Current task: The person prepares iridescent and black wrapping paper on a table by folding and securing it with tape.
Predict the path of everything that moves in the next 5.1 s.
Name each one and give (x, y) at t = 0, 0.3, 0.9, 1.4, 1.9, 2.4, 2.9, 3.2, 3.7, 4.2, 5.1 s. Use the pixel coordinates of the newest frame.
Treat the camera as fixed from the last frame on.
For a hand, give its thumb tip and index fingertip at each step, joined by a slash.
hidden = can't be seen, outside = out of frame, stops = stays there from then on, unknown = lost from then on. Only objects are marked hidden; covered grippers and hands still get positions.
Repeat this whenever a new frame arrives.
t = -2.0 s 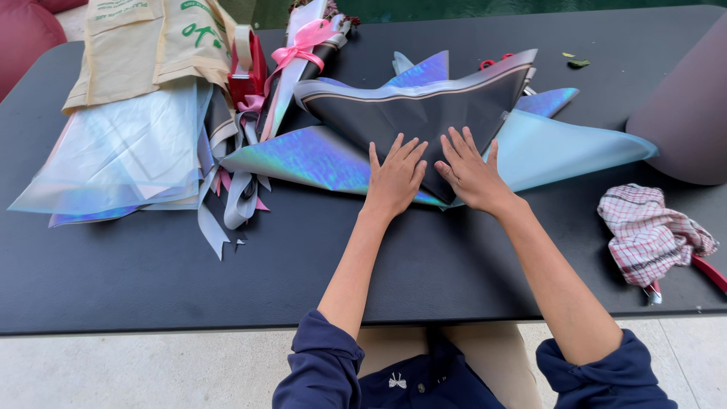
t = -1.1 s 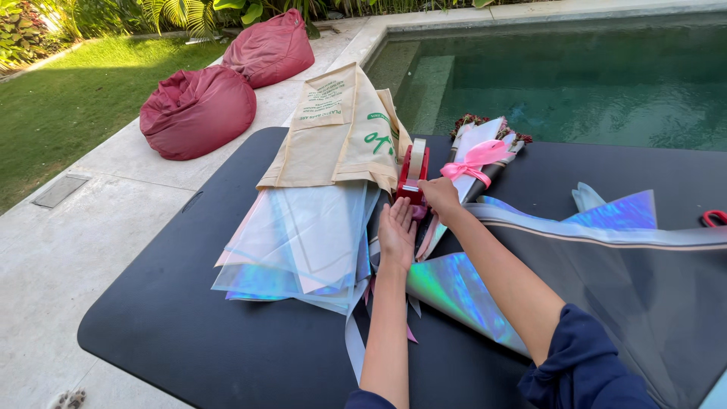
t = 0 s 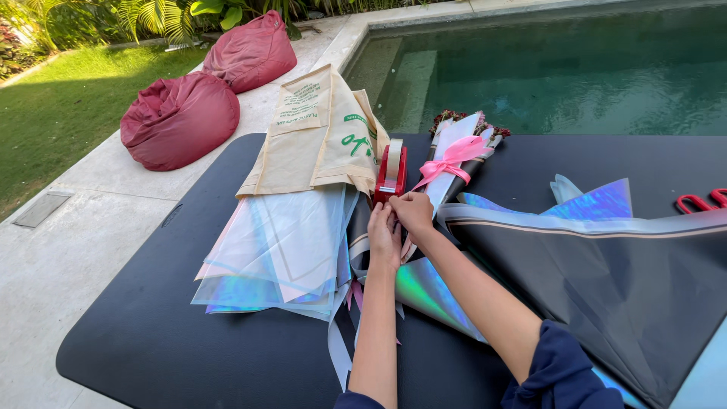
layered black and iridescent wrapping paper: (602, 284) (602, 284) (602, 284) (599, 279) (596, 274) (596, 271) (610, 281) stops
piece of clear tape: (389, 199) (430, 206) (711, 351) (721, 361) (693, 347) (688, 340) (697, 345) (703, 348) stops
left hand: (388, 203)/(380, 199) (427, 207)/(418, 192) (673, 361)/(663, 325) unknown
right hand: (394, 201)/(393, 204) (434, 197)/(433, 196) (681, 328)/(679, 327) (691, 331)/(695, 345) (684, 339)/(719, 324) (672, 324)/(707, 328) (674, 289)/(690, 311) (542, 254)/(548, 259) (401, 196)/(399, 196) (383, 180)/(393, 186) (405, 189)/(403, 192)

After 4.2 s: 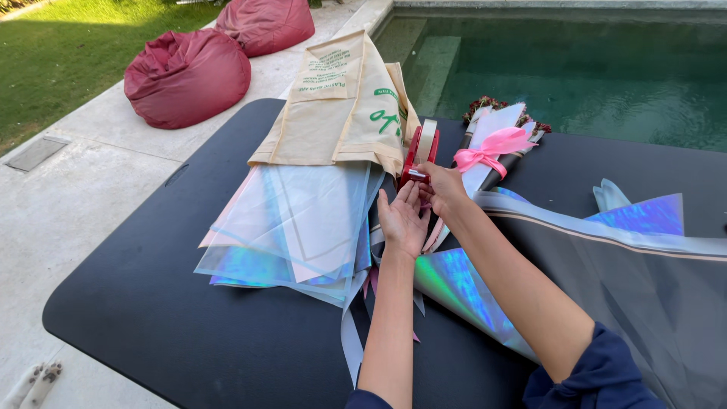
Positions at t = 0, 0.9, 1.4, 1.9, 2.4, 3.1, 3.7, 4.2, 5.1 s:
layered black and iridescent wrapping paper: (636, 301) (636, 301) (636, 301) (669, 299) (660, 300) (657, 299) (652, 294) (650, 292) (629, 286)
piece of clear tape: hidden (435, 182) (591, 275) (575, 320) (566, 324) (563, 325) (550, 312) (555, 315) (571, 326)
left hand: (378, 187)/(410, 178) (433, 186)/(427, 176) (587, 281)/(590, 264) (623, 365)/(587, 288) (630, 376)/(565, 283) (634, 388)/(564, 283) (572, 340)/(544, 272) (564, 341)/(560, 282) (575, 324)/(565, 292)
right hand: (416, 166)/(423, 173) (443, 178)/(440, 182) (609, 279)/(610, 276) (595, 329)/(589, 329) (583, 336)/(580, 340) (578, 337)/(576, 344) (572, 333)/(567, 304) (574, 338)/(568, 314) outside

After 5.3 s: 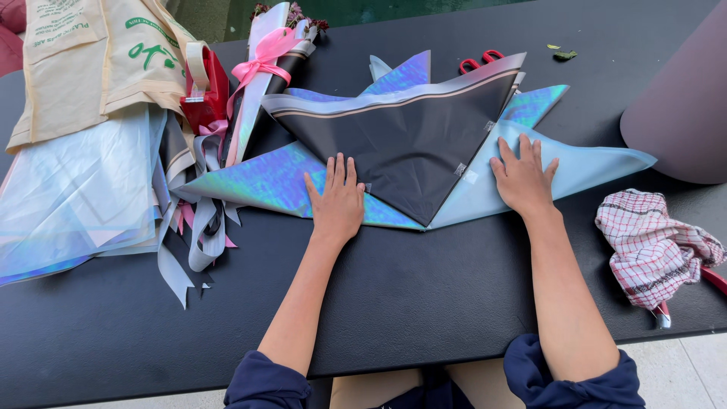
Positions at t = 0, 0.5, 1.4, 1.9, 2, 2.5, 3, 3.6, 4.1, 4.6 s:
layered black and iridescent wrapping paper: (411, 141) (414, 143) (440, 150) (440, 150) (440, 150) (440, 150) (440, 150) (440, 150) (440, 150) (404, 145)
piece of clear tape: hidden hidden hidden hidden hidden (177, 103) (177, 107) (162, 97) (337, 115) (490, 125)
left hand: (361, 183)/(352, 161) (350, 186)/(352, 165) (174, 145)/(204, 125) (170, 139)/(205, 116) (172, 138)/(205, 116) (177, 135)/(212, 118) (200, 131)/(216, 120) (208, 107)/(208, 99) (357, 115)/(360, 116) (477, 172)/(466, 148)
right hand: (495, 157)/(501, 142) (469, 164)/(472, 148) (234, 118)/(230, 112) (209, 94)/(223, 99) (208, 88)/(224, 94) (209, 110)/(213, 113) (214, 109)/(215, 110) (213, 93)/(214, 90) (362, 119)/(361, 112) (498, 122)/(495, 117)

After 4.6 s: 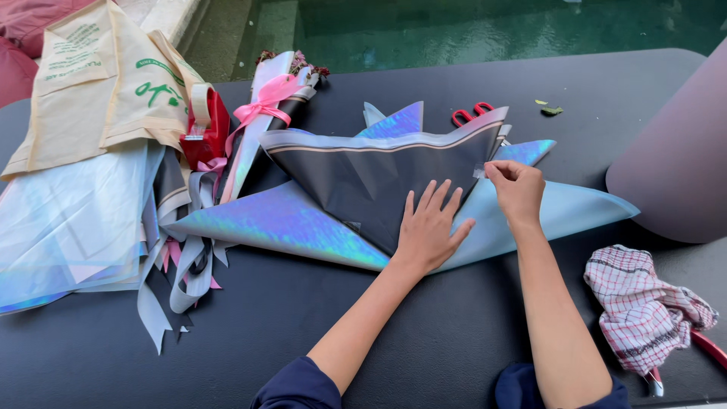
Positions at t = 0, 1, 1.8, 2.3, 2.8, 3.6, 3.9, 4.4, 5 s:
left hand: (468, 216)/(458, 192) (471, 238)/(460, 206) (482, 215)/(466, 194) (483, 213)/(479, 185) (482, 211)/(476, 183) (263, 195)/(272, 177) (188, 178)/(199, 161) (157, 165)/(204, 151) (163, 164)/(207, 151)
right hand: (489, 167)/(486, 163) (488, 174)/(489, 171) (484, 180)/(491, 182) (491, 179)/(513, 170) (489, 177)/(503, 180) (283, 171)/(279, 169) (228, 144)/(222, 142) (216, 129)/(223, 135) (215, 142)/(218, 146)

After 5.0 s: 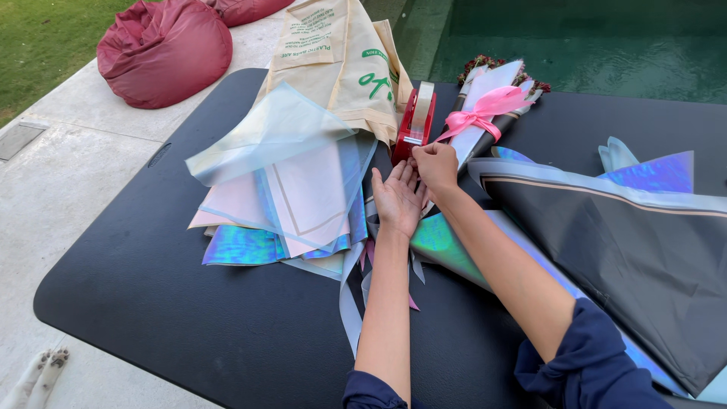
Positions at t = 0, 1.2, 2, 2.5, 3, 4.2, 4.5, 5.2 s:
layered black and iridescent wrapping paper: (636, 256) (636, 256) (650, 252) (644, 258) (638, 254) (619, 243) (610, 240) (596, 232)
piece of clear tape: (413, 145) outside outside (720, 337) outside outside outside outside
left hand: (372, 164)/(404, 156) (658, 355)/(684, 333) (685, 376)/(707, 359) (644, 372)/(689, 375) (621, 339)/(654, 343) (711, 367)/(680, 332) (697, 345)/(695, 318) (682, 336)/(640, 279)
right hand: (413, 148)/(413, 152) outside (711, 387)/outside (695, 401)/outside (692, 406)/outside outside outside outside

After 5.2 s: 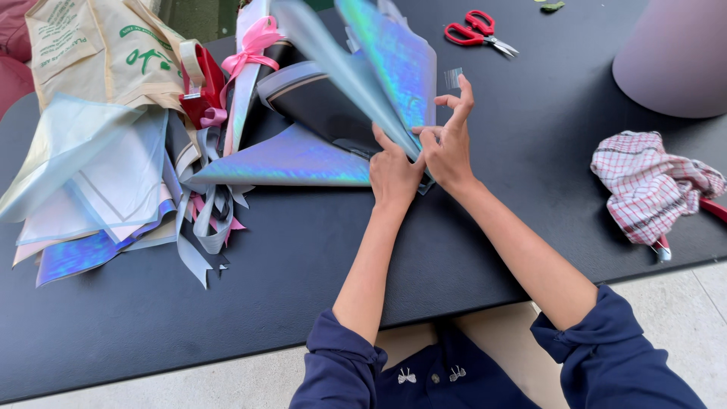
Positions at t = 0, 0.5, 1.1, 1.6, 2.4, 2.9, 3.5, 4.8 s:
layered black and iridescent wrapping paper: (369, 108) (350, 118) (345, 118) (343, 121) (345, 117) (346, 113) (368, 106) (396, 107)
piece of clear tape: (452, 78) (390, 88) (378, 120) (374, 126) (372, 122) hidden hidden hidden
left hand: (422, 151)/(383, 124) (411, 153)/(372, 115) (411, 154)/(385, 135) (410, 155)/(386, 138) (417, 154)/(387, 134) (417, 155)/(383, 124) (422, 146)/(391, 92) (338, 174)/(298, 180)
right hand: (432, 137)/(468, 75) (397, 112)/(388, 81) (374, 113)/(374, 117) (374, 123)/(374, 124) (372, 117)/(365, 89) (386, 118)/(379, 80) (460, 102)/(439, 88) (386, 190)/(385, 145)

